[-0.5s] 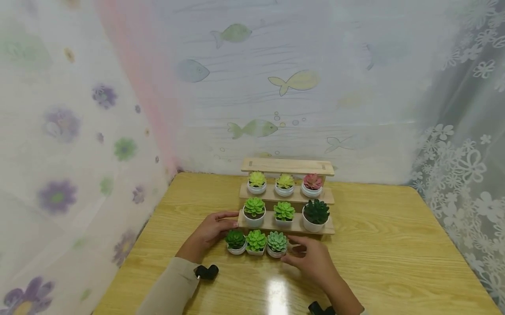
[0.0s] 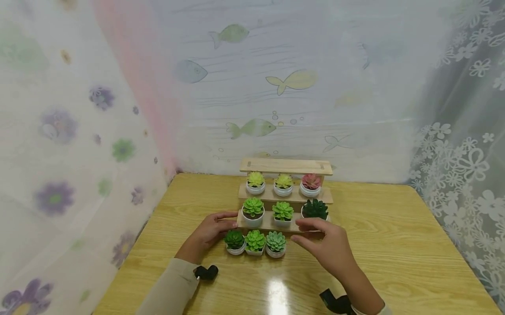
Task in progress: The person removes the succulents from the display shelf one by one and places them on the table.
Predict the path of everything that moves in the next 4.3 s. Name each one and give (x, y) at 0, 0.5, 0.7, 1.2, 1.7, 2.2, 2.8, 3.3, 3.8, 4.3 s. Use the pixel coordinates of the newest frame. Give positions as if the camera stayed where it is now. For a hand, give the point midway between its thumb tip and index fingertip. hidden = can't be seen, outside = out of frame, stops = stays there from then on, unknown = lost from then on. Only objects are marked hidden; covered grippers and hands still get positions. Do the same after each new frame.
pink succulent in white pot: (311, 185) (311, 185) (311, 185) (311, 185) (310, 185) (310, 184) (310, 185) (313, 182) (319, 178) (322, 181)
right hand: (291, 230) (315, 198) (320, 189) (319, 178) (313, 183) (309, 186) (309, 186) (313, 183) (318, 179) (321, 181)

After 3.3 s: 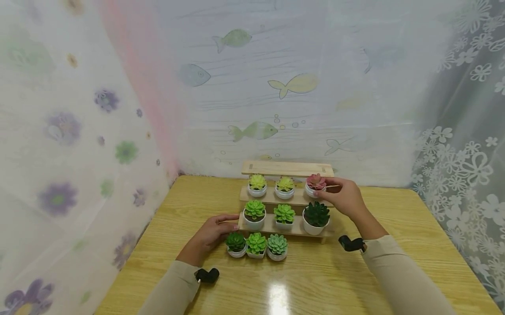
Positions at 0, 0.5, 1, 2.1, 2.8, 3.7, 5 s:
pink succulent in white pot: (315, 185) (320, 180) (323, 183) (317, 215) (307, 232) (302, 244) (299, 248)
right hand: (315, 185) (320, 182) (323, 184) (316, 214) (307, 233) (301, 244) (297, 248)

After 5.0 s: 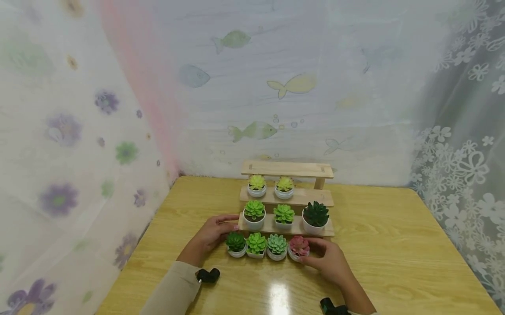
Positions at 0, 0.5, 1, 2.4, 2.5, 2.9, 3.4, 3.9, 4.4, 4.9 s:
right hand: (297, 248) (297, 248) (297, 247) (295, 236) (294, 232) (290, 215) (286, 199) (285, 185) (283, 184) (280, 190)

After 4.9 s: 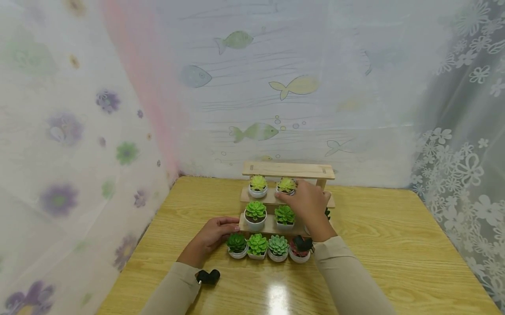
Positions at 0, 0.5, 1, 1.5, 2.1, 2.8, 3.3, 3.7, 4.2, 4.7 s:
yellow succulent with red tips in white pot: (286, 188) (287, 188) (286, 188) (288, 188) (292, 190) (304, 201) (311, 214) (313, 223) (317, 233) (322, 241)
right hand: (281, 191) (282, 194) (282, 193) (283, 190) (291, 190) (302, 202) (308, 215) (311, 225) (316, 234) (321, 242)

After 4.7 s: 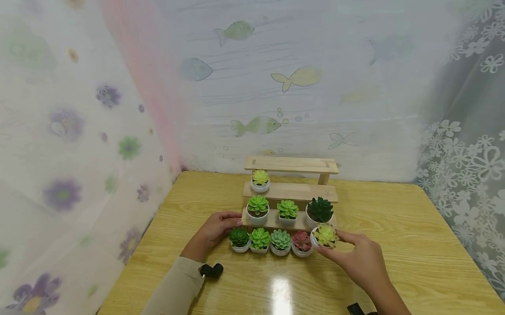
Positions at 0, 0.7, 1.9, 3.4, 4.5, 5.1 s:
yellow succulent with red tips in white pot: (324, 237) (330, 243) (326, 245) stops
right hand: (323, 238) (329, 245) (325, 246) (324, 244) (310, 206) (284, 189)

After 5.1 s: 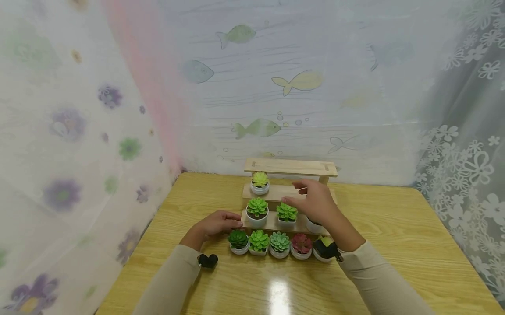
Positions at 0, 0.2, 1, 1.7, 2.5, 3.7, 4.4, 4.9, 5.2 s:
yellow-green succulent in white pot: (260, 183) (260, 183) (260, 183) (261, 182) (265, 183) (263, 208) (255, 233) (248, 249) (246, 254)
right hand: (283, 191) (276, 187) (261, 184) (256, 187) (263, 181) (261, 207) (252, 232) (247, 250) (244, 256)

